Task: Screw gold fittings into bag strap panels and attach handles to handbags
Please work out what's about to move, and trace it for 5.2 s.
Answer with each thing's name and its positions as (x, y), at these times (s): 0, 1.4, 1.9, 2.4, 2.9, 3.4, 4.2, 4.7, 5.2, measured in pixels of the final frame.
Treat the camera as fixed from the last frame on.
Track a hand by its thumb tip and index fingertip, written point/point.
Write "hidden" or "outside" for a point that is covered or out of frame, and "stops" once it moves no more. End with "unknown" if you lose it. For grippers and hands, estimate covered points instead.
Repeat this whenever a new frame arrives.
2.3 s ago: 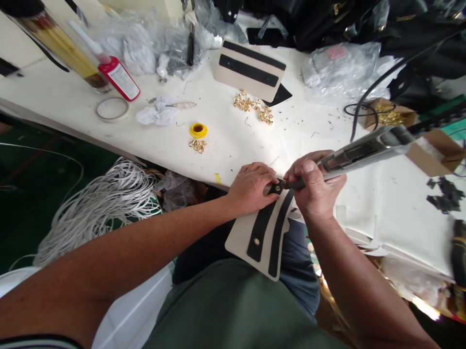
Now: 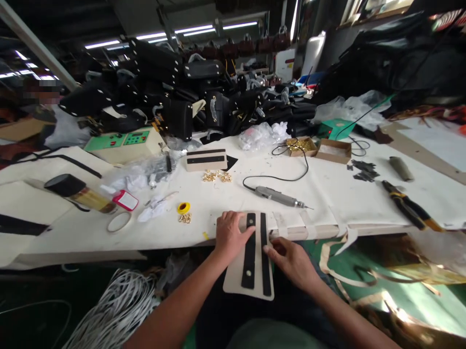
beige and black bag panel with wrapped handle: (251, 256) (258, 239) (259, 241) (259, 242) (253, 240) (252, 248) (238, 229) (234, 227) (231, 227)
left hand: (250, 227)/(245, 219) (251, 248)/(257, 239) (251, 250)/(257, 234) (251, 257)/(256, 238) (247, 254)/(254, 246) (236, 230)/(243, 224) (252, 246)/(254, 266) (250, 247)/(255, 249) (248, 244)/(253, 250)
right hand: (268, 242)/(270, 244) (260, 244)/(267, 253) (262, 242)/(275, 256) (259, 240)/(258, 259) (258, 239)/(255, 258) (269, 243)/(276, 255) (264, 265)/(267, 265) (260, 261)/(272, 278) (263, 250)/(261, 271)

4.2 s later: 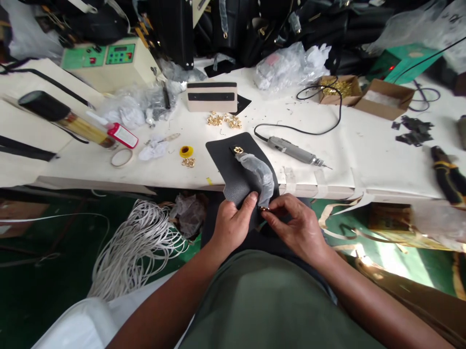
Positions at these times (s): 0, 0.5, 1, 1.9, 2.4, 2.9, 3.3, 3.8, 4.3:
beige and black bag panel with wrapped handle: (242, 176) (237, 174) (234, 173) (245, 194) (256, 196) (255, 203) (263, 203) stops
gray corded electric screwdriver: (294, 151) (294, 151) (294, 151) (294, 151) (294, 151) (294, 151) (294, 151) (294, 151) (285, 147)
left hand: (255, 195)/(254, 213) (254, 195)/(258, 198) (251, 192)/(255, 199) (239, 184)/(239, 183) (225, 196)/(249, 207) (252, 182)/(254, 177) (265, 178)/(263, 168) stops
right hand: (265, 214)/(267, 213) (261, 209)/(271, 225) (267, 200)/(261, 218) (274, 218)/(277, 196) (288, 200)/(280, 195) (263, 162)/(265, 169) (270, 164)/(269, 163) (286, 149)/(291, 143) (275, 147)/(281, 141)

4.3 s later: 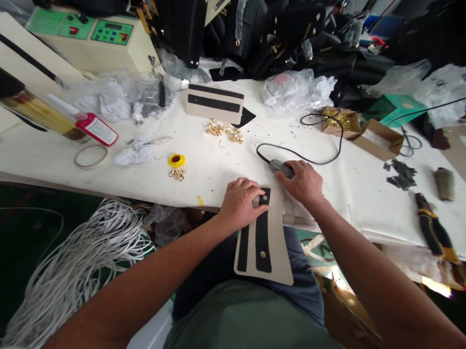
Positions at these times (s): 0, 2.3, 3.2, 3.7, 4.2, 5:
beige and black bag panel with wrapped handle: (263, 235) (266, 242) stops
gray corded electric screwdriver: (287, 172) hidden (310, 161) (317, 163) (316, 161) (314, 158)

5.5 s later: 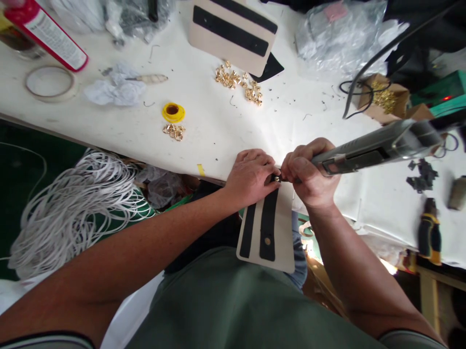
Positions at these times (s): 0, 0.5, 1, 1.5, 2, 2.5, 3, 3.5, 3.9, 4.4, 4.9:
gray corded electric screwdriver: (361, 153) (363, 147) (348, 125) (380, 168) (382, 183) (351, 162) (331, 149) (300, 164) stops
right hand: (290, 161)/(306, 167) (293, 159)/(306, 165) (282, 151)/(296, 155) (325, 159)/(329, 171) (329, 167)/(329, 178) unknown

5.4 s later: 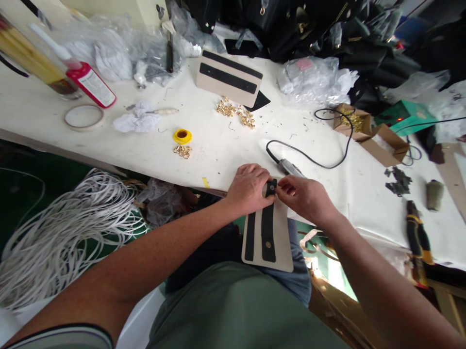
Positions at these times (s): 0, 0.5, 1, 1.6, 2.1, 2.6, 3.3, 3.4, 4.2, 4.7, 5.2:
beige and black bag panel with wrapped handle: (267, 227) (267, 223) (274, 229) (286, 244) (280, 242) (278, 230) (262, 224) (263, 224) (266, 234) (265, 237) (264, 243)
black and yellow pliers: (417, 233) (417, 233) (417, 233) (417, 233) (414, 224) (389, 238) (298, 284) (299, 284) (311, 307) (310, 311) (304, 313)
left hand: (273, 195)/(272, 183) (263, 196)/(258, 172) (276, 200)/(271, 194) (290, 217)/(283, 209) (284, 222)/(278, 213) (276, 212)/(275, 207) (260, 213)/(261, 212) (259, 213)/(261, 211) (257, 234)/(266, 218) (256, 239)/(263, 222) (256, 247)/(266, 227)
right hand: (280, 192)/(280, 191) (278, 206)/(276, 198) (283, 209)/(279, 201) (393, 225)/(406, 224) (402, 230)/(417, 236) unknown

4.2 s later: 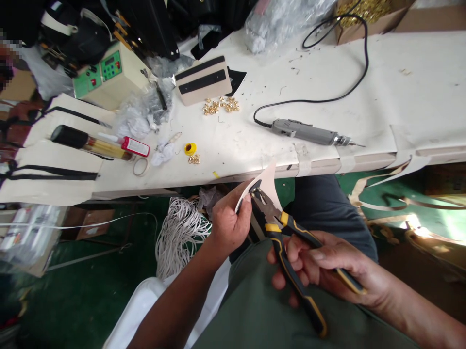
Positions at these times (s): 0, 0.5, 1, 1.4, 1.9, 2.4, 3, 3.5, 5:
beige and black bag panel with wrapped handle: (259, 196) (260, 199) (257, 203) (256, 204) (256, 203) (251, 206) (246, 209) (245, 209) (240, 212)
black and yellow pliers: (293, 240) (295, 245) (293, 249) (292, 249) (291, 244) (293, 243) (281, 239) (275, 235) (270, 231)
left hand: (248, 197)/(257, 182) (249, 202)/(256, 186) (248, 208)/(257, 190) (246, 208)/(254, 192) (246, 204)/(253, 191) unknown
right hand: (316, 260)/(297, 263) (313, 260)/(299, 269) (312, 262)/(297, 271) (307, 265)/(294, 269) (297, 263)/(289, 265) (309, 260)/(296, 263) (297, 256)/(287, 258) (295, 252)/(284, 254) (295, 246)/(282, 254)

